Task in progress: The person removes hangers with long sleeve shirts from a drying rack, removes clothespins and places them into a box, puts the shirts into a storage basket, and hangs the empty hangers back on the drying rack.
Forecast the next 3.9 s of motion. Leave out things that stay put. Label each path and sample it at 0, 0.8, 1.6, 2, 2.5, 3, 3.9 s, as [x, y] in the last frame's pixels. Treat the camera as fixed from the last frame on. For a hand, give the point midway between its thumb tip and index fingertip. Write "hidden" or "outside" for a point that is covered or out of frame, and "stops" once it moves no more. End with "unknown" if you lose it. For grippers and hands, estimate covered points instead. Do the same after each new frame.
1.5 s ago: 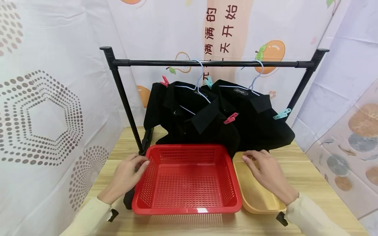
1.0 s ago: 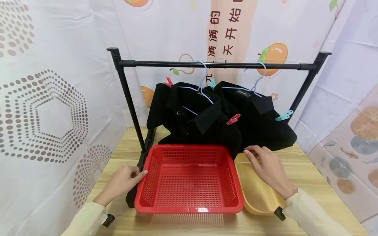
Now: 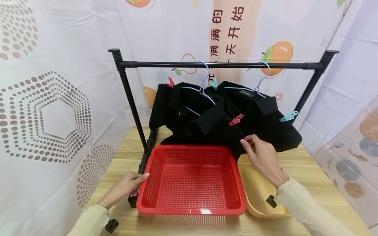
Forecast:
black long-sleeve shirt: [195, 125] [195, 124] [198, 127] [200, 128] [206, 126] stops
light blue hanger: [202, 90] [202, 90] [201, 90] [199, 90] [204, 82] [206, 80] [206, 78]
red clothespin: [236, 120] [236, 119] [241, 113] [243, 110] [253, 103] [259, 105] [266, 106]
red clothespin: [171, 83] [170, 83] [168, 91] [168, 92] [168, 87] [165, 86] [154, 86]
right hand: [244, 142] [238, 130] [244, 121] [246, 120] [256, 111] [261, 112] [265, 116]

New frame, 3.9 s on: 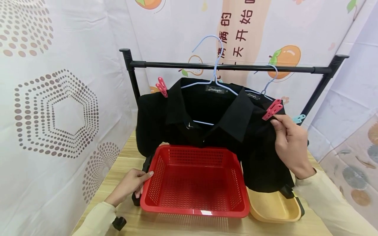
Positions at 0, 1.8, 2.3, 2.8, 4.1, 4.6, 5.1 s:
black long-sleeve shirt: [210, 128] [196, 165] [193, 172] [194, 175] stops
light blue hanger: [214, 80] [200, 135] [196, 146] [196, 153] [195, 154] [193, 155] [193, 158]
red clothespin: [273, 109] [246, 155] [240, 164] [238, 168] stops
red clothespin: [162, 87] [155, 141] [156, 154] [158, 161] [155, 165] stops
right hand: [272, 119] [248, 166] [243, 174] [241, 179] [241, 178] [240, 177] [239, 169]

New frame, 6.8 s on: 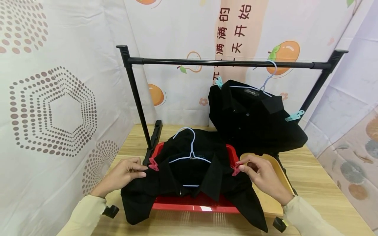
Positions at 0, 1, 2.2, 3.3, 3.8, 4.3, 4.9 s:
red clothespin: [237, 168] [240, 160] [247, 159] [262, 161] [267, 160] [271, 163] [270, 167]
right hand: [239, 167] [243, 160] [250, 158] [264, 160] [268, 160] [269, 164] [267, 169]

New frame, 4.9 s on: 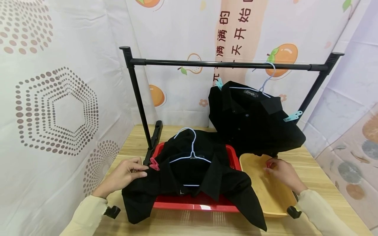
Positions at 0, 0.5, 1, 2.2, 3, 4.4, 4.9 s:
red clothespin: [269, 167] [266, 170] [263, 174] stops
right hand: [266, 169] [263, 174] [262, 172] [251, 166] [238, 165] [198, 167] [180, 172]

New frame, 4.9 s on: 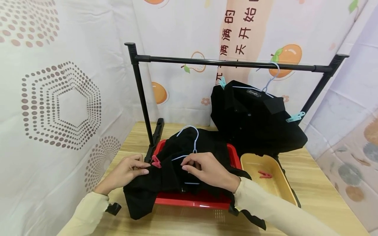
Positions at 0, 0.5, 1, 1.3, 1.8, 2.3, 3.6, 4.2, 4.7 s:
red clothespin: [156, 161] [156, 161] [156, 161] [156, 165] [156, 168] [156, 165] [160, 160] [167, 161] [174, 162]
right hand: [181, 169] [168, 163] [156, 162] [154, 168] [149, 172] [151, 169] [155, 163] [163, 164] [171, 164]

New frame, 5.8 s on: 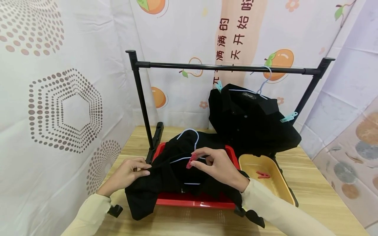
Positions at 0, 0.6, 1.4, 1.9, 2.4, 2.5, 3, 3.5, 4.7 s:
red clothespin: [191, 161] [199, 160] [211, 157] [220, 157] [228, 157] [231, 157] [239, 158] [250, 162] [264, 180]
right hand: [191, 162] [199, 161] [213, 157] [223, 156] [232, 155] [234, 155] [243, 156] [255, 159] [259, 184]

